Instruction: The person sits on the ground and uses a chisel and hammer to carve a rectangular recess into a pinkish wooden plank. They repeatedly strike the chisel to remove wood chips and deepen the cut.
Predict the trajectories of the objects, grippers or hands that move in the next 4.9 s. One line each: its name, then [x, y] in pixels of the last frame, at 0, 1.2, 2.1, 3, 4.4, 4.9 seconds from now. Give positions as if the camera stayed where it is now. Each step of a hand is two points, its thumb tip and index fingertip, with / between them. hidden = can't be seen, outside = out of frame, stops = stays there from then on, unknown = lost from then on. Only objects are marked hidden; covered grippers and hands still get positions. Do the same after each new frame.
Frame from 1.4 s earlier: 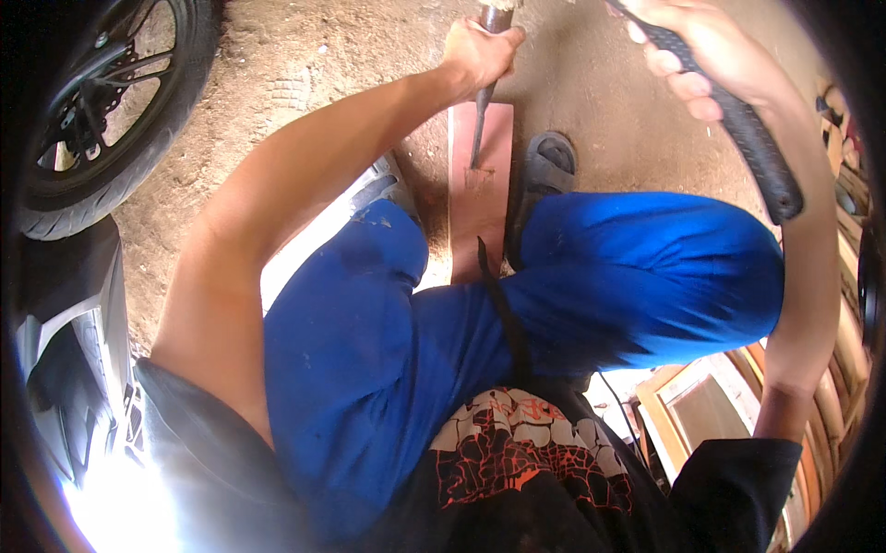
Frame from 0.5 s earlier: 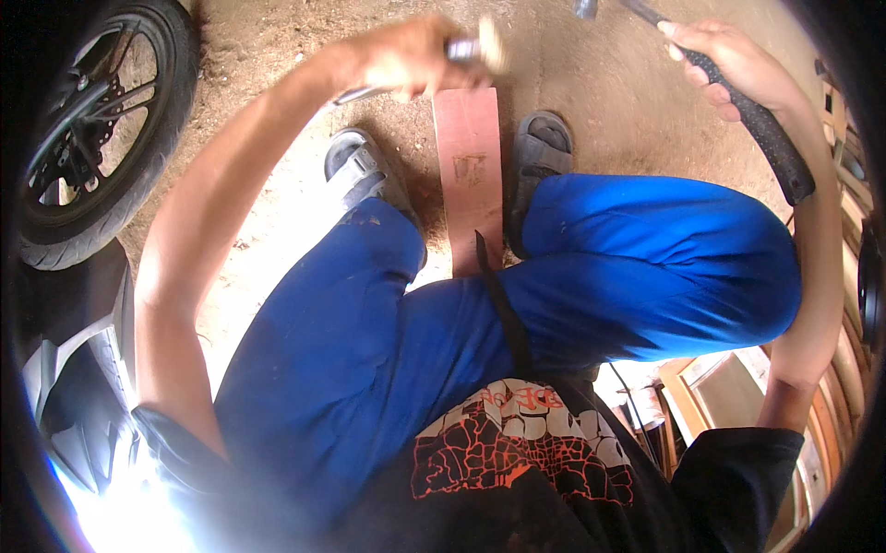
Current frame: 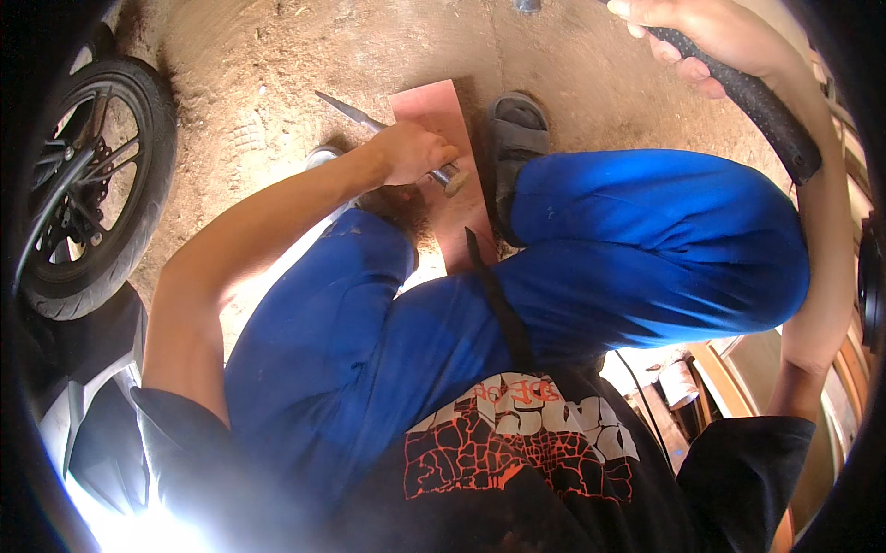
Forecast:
wood-handled chisel: [390, 138] [401, 124] [435, 90] [431, 83] [420, 73] [421, 72]
black-handled hammer: [695, 55] [692, 77] [684, 66] [677, 57] [657, 15] [663, 20]
left hand: [429, 171]/[442, 159] [436, 155]/[451, 152] [450, 97]/[462, 77] [460, 9]/[451, 35] [429, 0]/[423, 21] outside/[417, 14]
right hand: [613, 14]/[641, 47] [646, 59]/[666, 72] [646, 63]/[670, 74] [647, 56]/[679, 77] [628, 21]/[643, 32] [630, 27]/[664, 52]

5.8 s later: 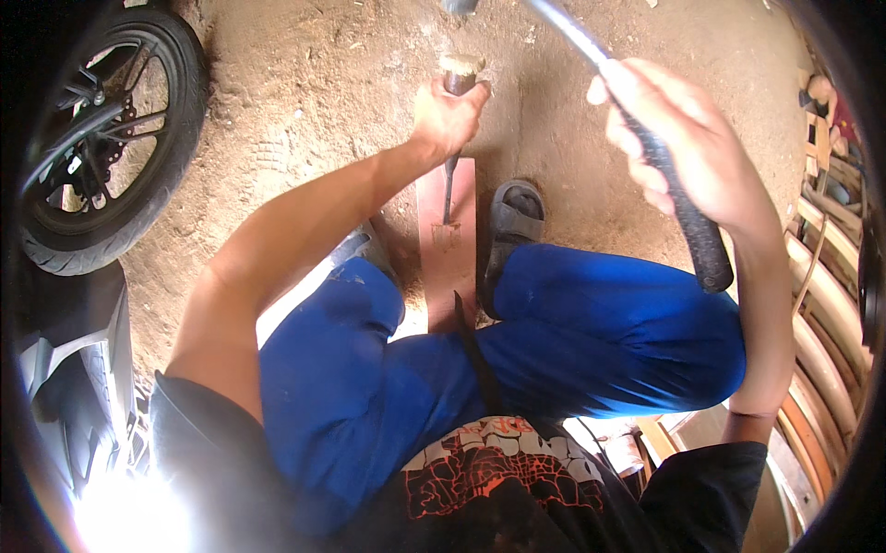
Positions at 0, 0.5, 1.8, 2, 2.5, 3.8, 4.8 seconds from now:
wood-handled chisel: [454, 141] [451, 146] [445, 161] [450, 159] [423, 141] [456, 147] [456, 156]
black-handled hammer: [634, 108] [594, 105] [618, 114] [642, 129] [712, 168] [690, 141] [665, 132]
left hand: [482, 89]/[475, 103] [481, 94]/[476, 106] [472, 98]/[465, 113] [469, 102]/[460, 115] [452, 66]/[439, 85] [489, 91]/[481, 108] [485, 87]/[480, 106]
right hand: [613, 79]/[600, 114] [573, 37]/[580, 85] [555, 54]/[570, 86] [565, 44]/[578, 75] [636, 71]/[646, 104] [620, 34]/[628, 83] [557, 30]/[570, 63]

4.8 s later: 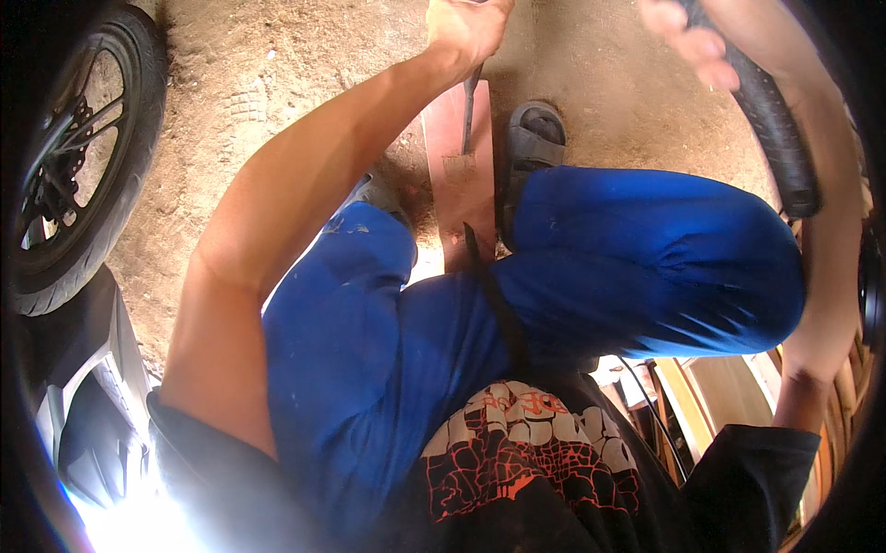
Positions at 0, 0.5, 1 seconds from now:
black-handled hammer: [745, 76] [783, 80] [736, 72]

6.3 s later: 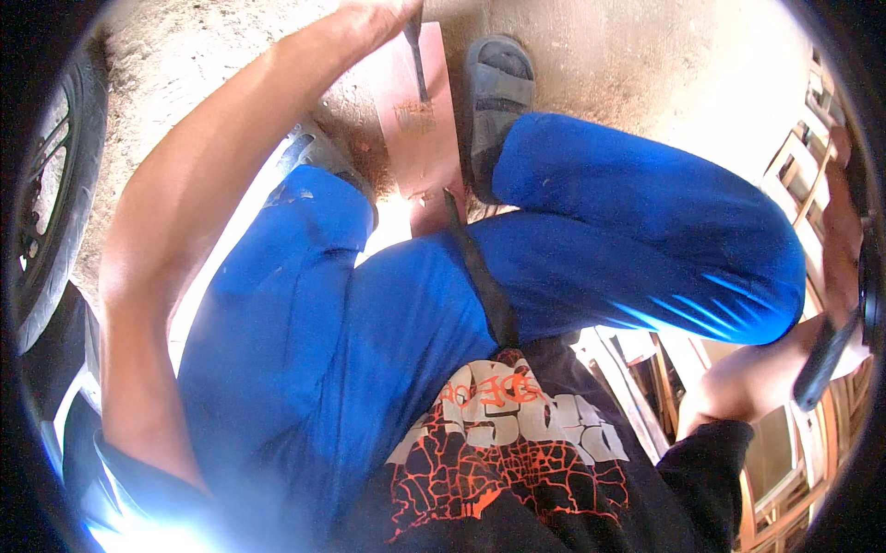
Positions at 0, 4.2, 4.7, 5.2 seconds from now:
wood-handled chisel: [414, 33] [447, 46] [466, 35] [390, 20]

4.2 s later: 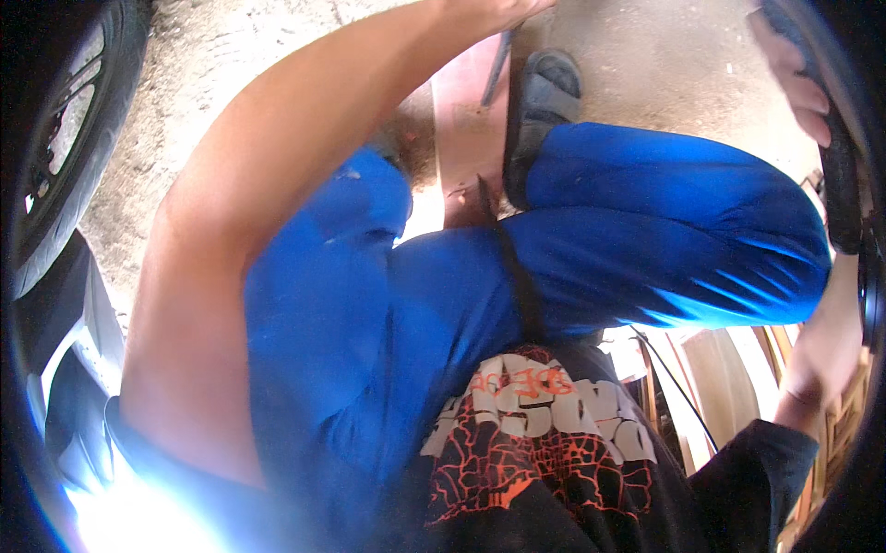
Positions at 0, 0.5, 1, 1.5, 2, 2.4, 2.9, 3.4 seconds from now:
wood-handled chisel: [501, 53] [521, 45] [458, 19] [486, 21] [508, 18] [511, 18] [529, 15] [532, 20]
black-handled hammer: [828, 118] [829, 124] hidden [769, 150] [748, 217] [755, 202] hidden hidden

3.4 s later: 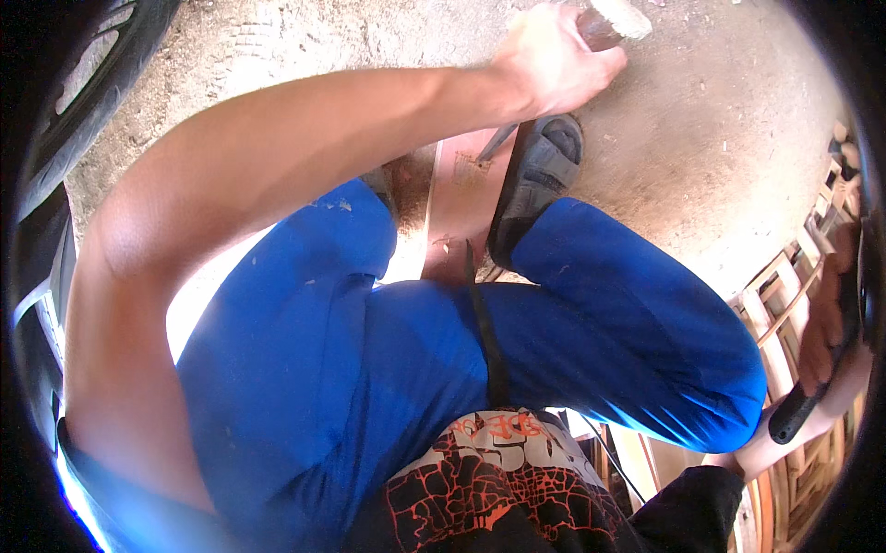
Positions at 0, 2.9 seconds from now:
wood-handled chisel: [547, 91] [499, 115]

